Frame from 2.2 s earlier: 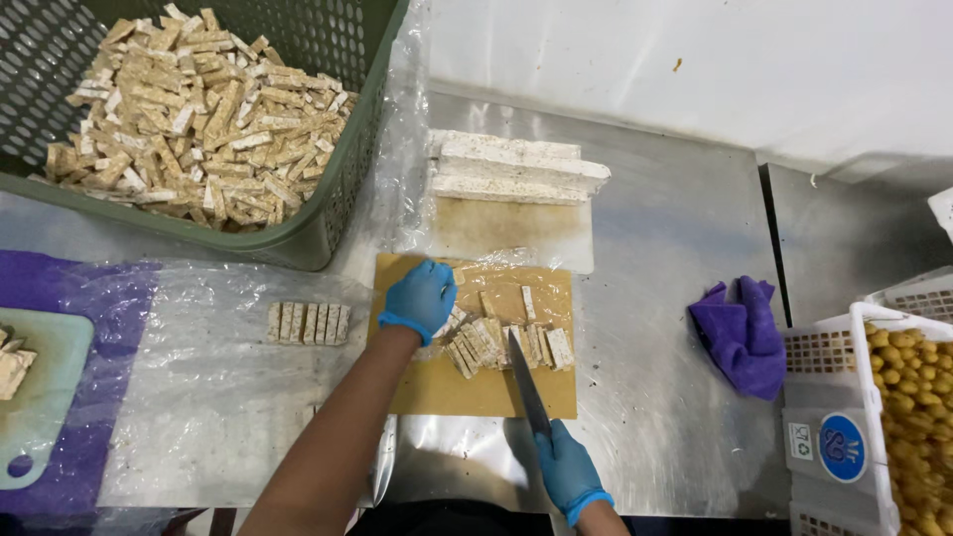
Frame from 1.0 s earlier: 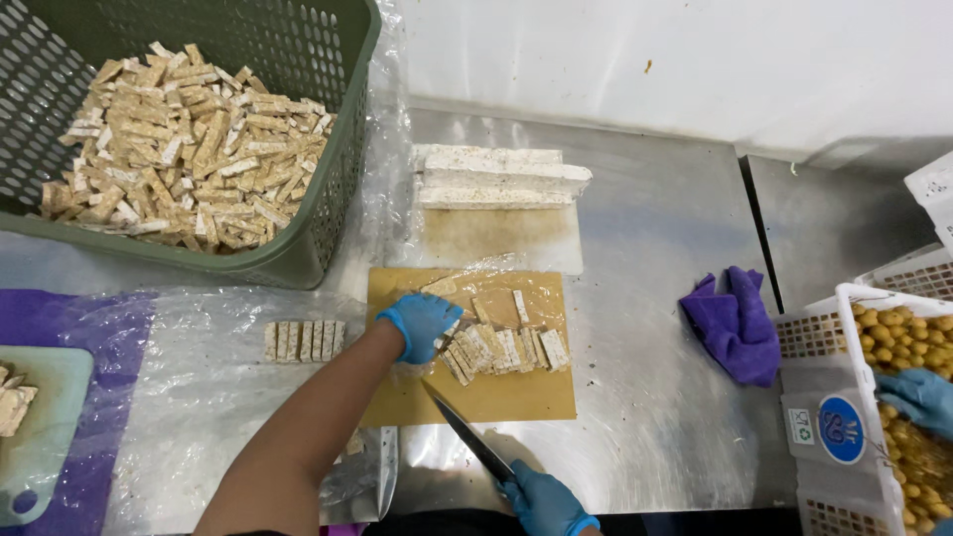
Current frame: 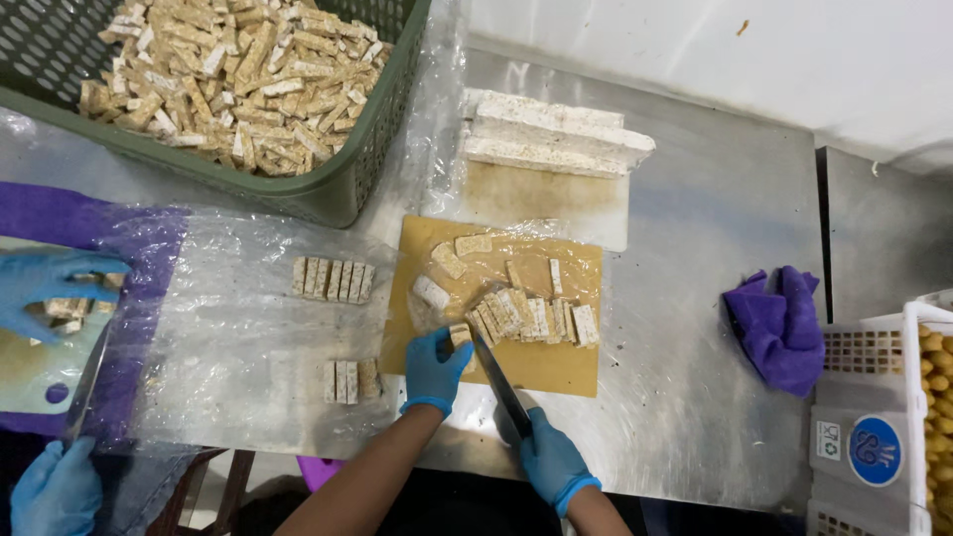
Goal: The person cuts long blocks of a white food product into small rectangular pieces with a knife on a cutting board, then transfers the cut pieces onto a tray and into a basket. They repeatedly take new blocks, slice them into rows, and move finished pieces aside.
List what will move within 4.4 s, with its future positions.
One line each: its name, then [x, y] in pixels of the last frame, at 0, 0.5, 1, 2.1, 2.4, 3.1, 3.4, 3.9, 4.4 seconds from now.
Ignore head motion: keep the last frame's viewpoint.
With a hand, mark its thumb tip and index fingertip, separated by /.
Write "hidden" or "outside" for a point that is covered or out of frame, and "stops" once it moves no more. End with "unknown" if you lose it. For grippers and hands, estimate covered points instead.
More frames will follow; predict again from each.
steel kitchen knife: [500, 384] [502, 387] [501, 378] [485, 366] [481, 360] [491, 375] [489, 370] [481, 359] [521, 371]
tan tempeh slice: [460, 335] [466, 349] [466, 343] [457, 340] [461, 343] [463, 342] [463, 344] [461, 342] [478, 324]
left hand: [473, 350]/[457, 339] [479, 374]/[448, 314] [484, 364]/[450, 317] [464, 344]/[452, 350] [464, 344]/[454, 350] [464, 343]/[460, 349] [467, 345]/[463, 348] [469, 346]/[462, 349] [483, 334]/[472, 339]
right hand: [528, 440]/[531, 417] [523, 441]/[526, 417] [522, 433]/[526, 411] [513, 409]/[517, 399] [501, 398]/[506, 388] [521, 425]/[525, 413] [510, 414]/[520, 401] [494, 407]/[509, 390] [538, 417]/[545, 404]

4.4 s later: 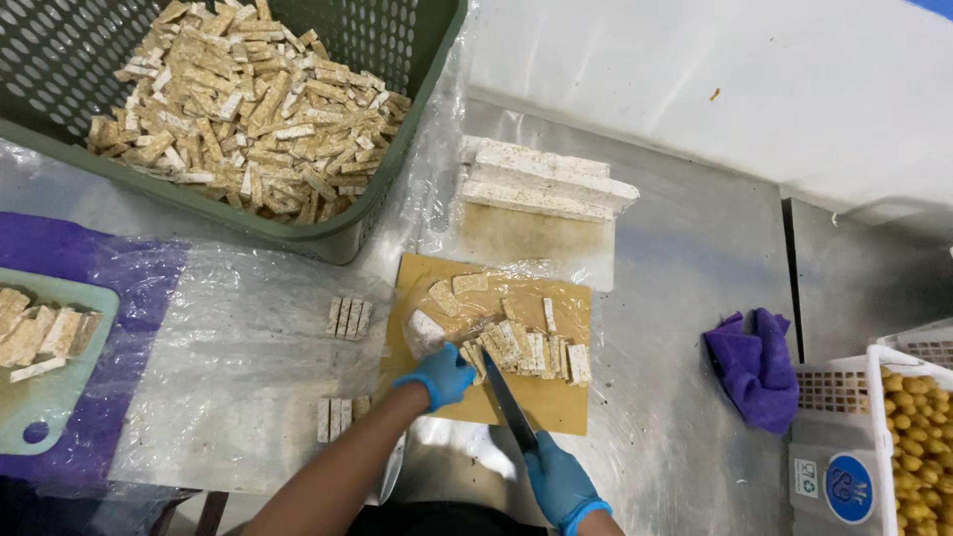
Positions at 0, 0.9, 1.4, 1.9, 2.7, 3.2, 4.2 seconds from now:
steel kitchen knife: [511, 408] [523, 423] [527, 428] [488, 437] [485, 416] [478, 415] [478, 400]
pair of tan tempeh slices: [457, 290] [467, 281] [458, 298] [435, 382] [449, 381] stops
left hand: [474, 370]/[463, 375] [469, 297]/[471, 276] [468, 307]/[457, 282] [451, 386]/[415, 375] [445, 378]/[432, 378] [447, 377]/[435, 379] [449, 372]/[435, 369]
right hand: [528, 454]/[534, 441] [533, 473]/[541, 458] [537, 481]/[543, 468] [508, 479]/[513, 466] [512, 462]/[515, 449] [508, 464]/[507, 453] [492, 436]/[504, 436]

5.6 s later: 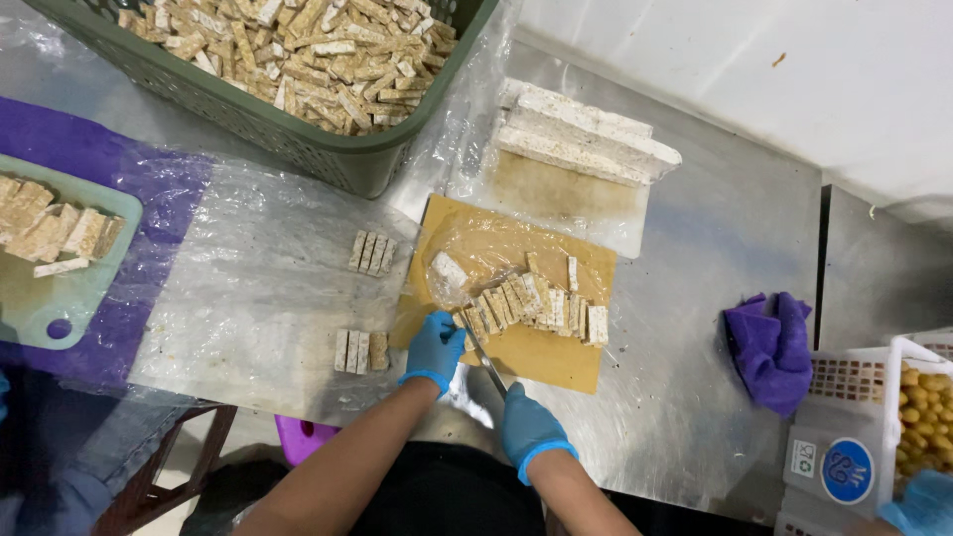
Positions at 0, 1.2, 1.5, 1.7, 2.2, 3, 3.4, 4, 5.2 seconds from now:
steel kitchen knife: [488, 366] [487, 363] [481, 360] [469, 360] [460, 372] [458, 362] [477, 334] [528, 419] [589, 366]
white tempeh end piece: [448, 270] [453, 250] [435, 325] [439, 333] [441, 336] [442, 331] [446, 317] [432, 310] hidden
row of cut tempeh sticks: [506, 302] [506, 302] [506, 302] [506, 302] [506, 302] [506, 302] [506, 302] [490, 300] [484, 296]
left hand: [463, 328]/[452, 319] [471, 267]/[457, 249] [451, 334]/[428, 316] [441, 332]/[423, 328] [440, 337]/[427, 331] [439, 330]/[431, 324] [449, 323]/[436, 313] [453, 322]/[425, 296] [464, 287]/[432, 284]
right hand: [510, 418]/[518, 402] [490, 392]/[499, 390] [492, 387]/[487, 390] [485, 396]/[489, 388] [472, 401]/[481, 389] [478, 395]/[481, 382] [502, 364]/[504, 357] [533, 429]/[540, 401] [478, 290]/[507, 261]

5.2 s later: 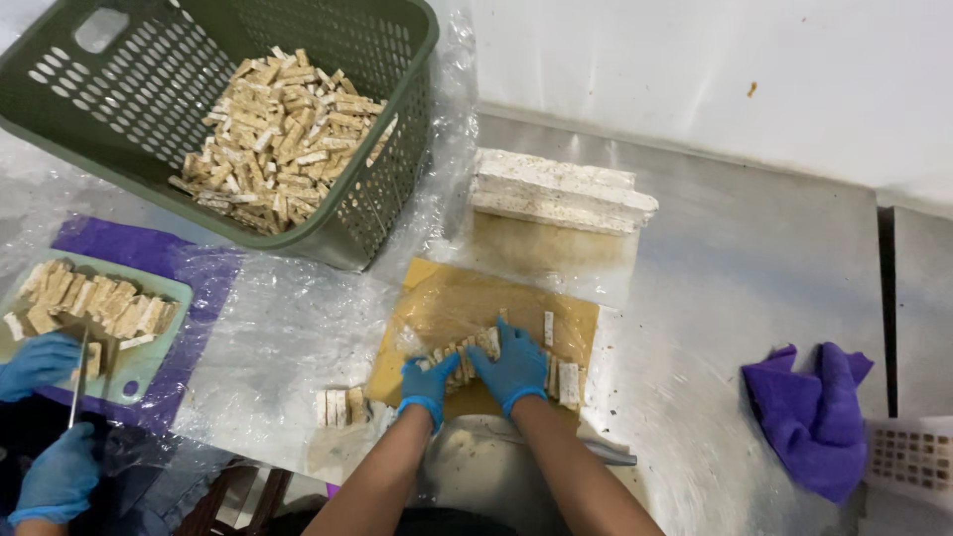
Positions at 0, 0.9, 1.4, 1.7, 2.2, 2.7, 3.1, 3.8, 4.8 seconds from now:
row of cut tempeh sticks: [462, 357] [486, 378] [256, 99] [256, 99] hidden hidden hidden hidden hidden
bunch of cut tempeh sticks: [561, 380] [561, 380] [561, 380] [561, 380] [525, 382] [517, 361] [520, 363] [499, 298] hidden
left hand: [458, 348]/[434, 346] [479, 384]/[482, 362] [161, 130]/[86, 95] [455, 411]/[463, 383] [475, 388]/[483, 361] [482, 352]/[478, 317] [517, 345]/[500, 339] [499, 302]/[496, 301] [507, 351]/[503, 338]
right hand: [468, 351]/[501, 321] [495, 382]/[525, 359] [367, 144]/[379, 107] [572, 344]/[600, 326] [539, 387]/[577, 367] [533, 367]/[563, 346] [517, 360]/[540, 348] [504, 327]/[525, 303] [533, 318]/[547, 301]

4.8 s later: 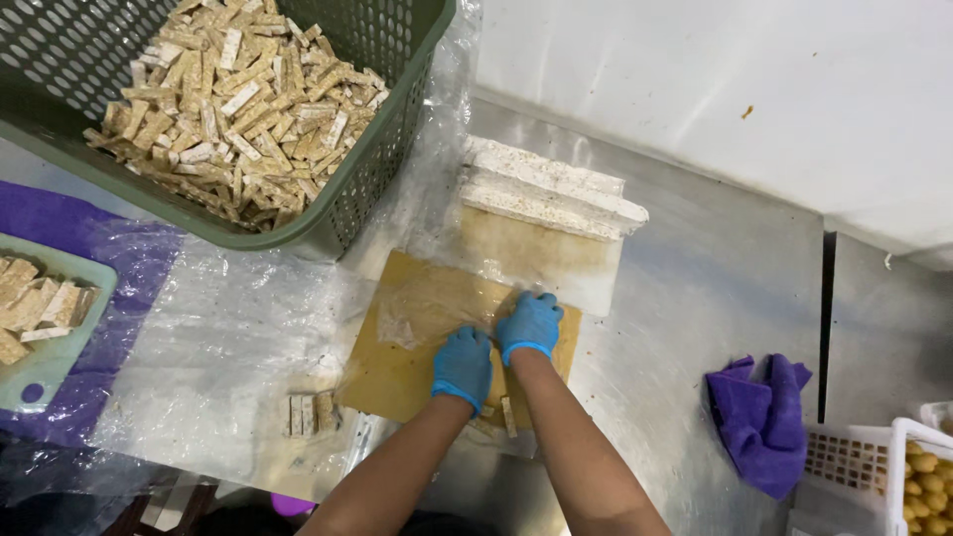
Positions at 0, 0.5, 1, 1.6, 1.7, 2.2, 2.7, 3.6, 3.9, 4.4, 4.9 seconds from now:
handful of leftover tempeh sticks: [506, 414] [506, 414] [493, 418] [461, 452] [491, 431] [457, 407] [443, 379] [440, 338] [362, 280] hidden hidden
clear plastic wrapper: [462, 310] [501, 316] [468, 331] [477, 335] [478, 335] [468, 310] [582, 289] [706, 269] stops
long white tempeh block: [557, 189] [557, 189] [557, 189] [557, 189] [557, 189] [557, 189] [557, 189] [558, 191] [518, 233] [476, 349] [484, 372]
left hand: [481, 349]/[478, 335] [462, 375]/[468, 360] [462, 407]/[464, 403] [478, 419]/[493, 410] [486, 402]/[501, 394] [465, 364]/[492, 359] [455, 358]/[476, 360] [442, 349]/[444, 341] [438, 326]/[432, 314] [375, 233]/[379, 210] [431, 383]/[443, 355]
right hand: [510, 317]/[525, 300] [574, 325]/[574, 308] [540, 377]/[545, 370] [534, 380]/[522, 368] [535, 382]/[522, 375] [487, 381]/[485, 361] [689, 348]/[671, 343] [571, 231]/[582, 179] [551, 269]/[552, 237] [512, 359]/[503, 335] [495, 385]/[495, 356]

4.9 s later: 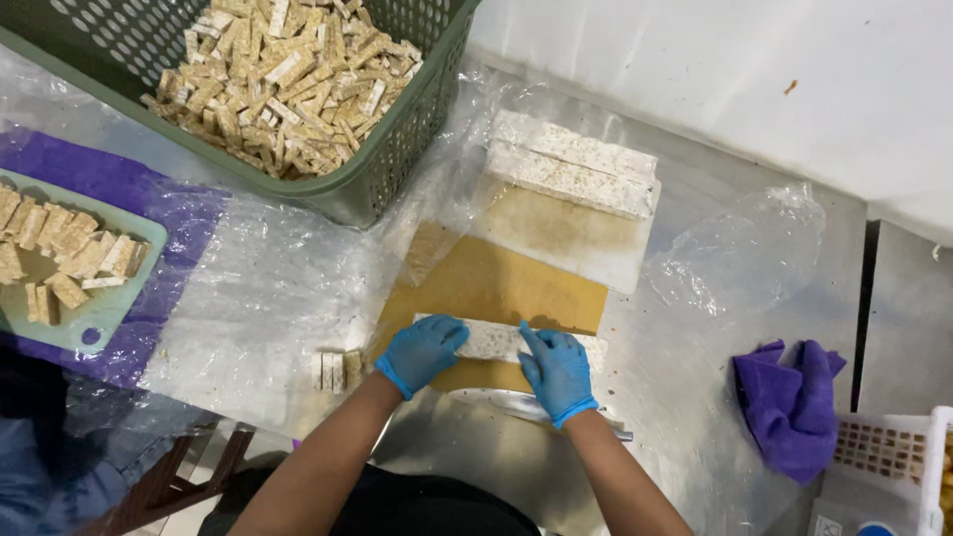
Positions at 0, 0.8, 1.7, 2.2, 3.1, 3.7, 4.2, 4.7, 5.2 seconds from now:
long white tempeh block: [509, 342] [524, 311] [524, 326] [516, 324] [512, 325] [517, 291] [491, 300] [507, 273] [507, 266]
left hand: [456, 355]/[468, 327] [450, 313]/[458, 281] [449, 336]/[442, 326] [423, 332]/[428, 316] [441, 324]/[429, 324] [380, 311]/[385, 302] [545, 354]/[542, 343] [524, 399]/[520, 400] [458, 270]/[447, 255]
right hand: [519, 359]/[520, 330] [507, 327]/[505, 301] [450, 328]/[451, 327] [463, 334]/[460, 314] [481, 313]/[483, 305] [583, 303]/[587, 302] [545, 331]/[545, 333] [564, 302]/[563, 293] [500, 321]/[541, 262]

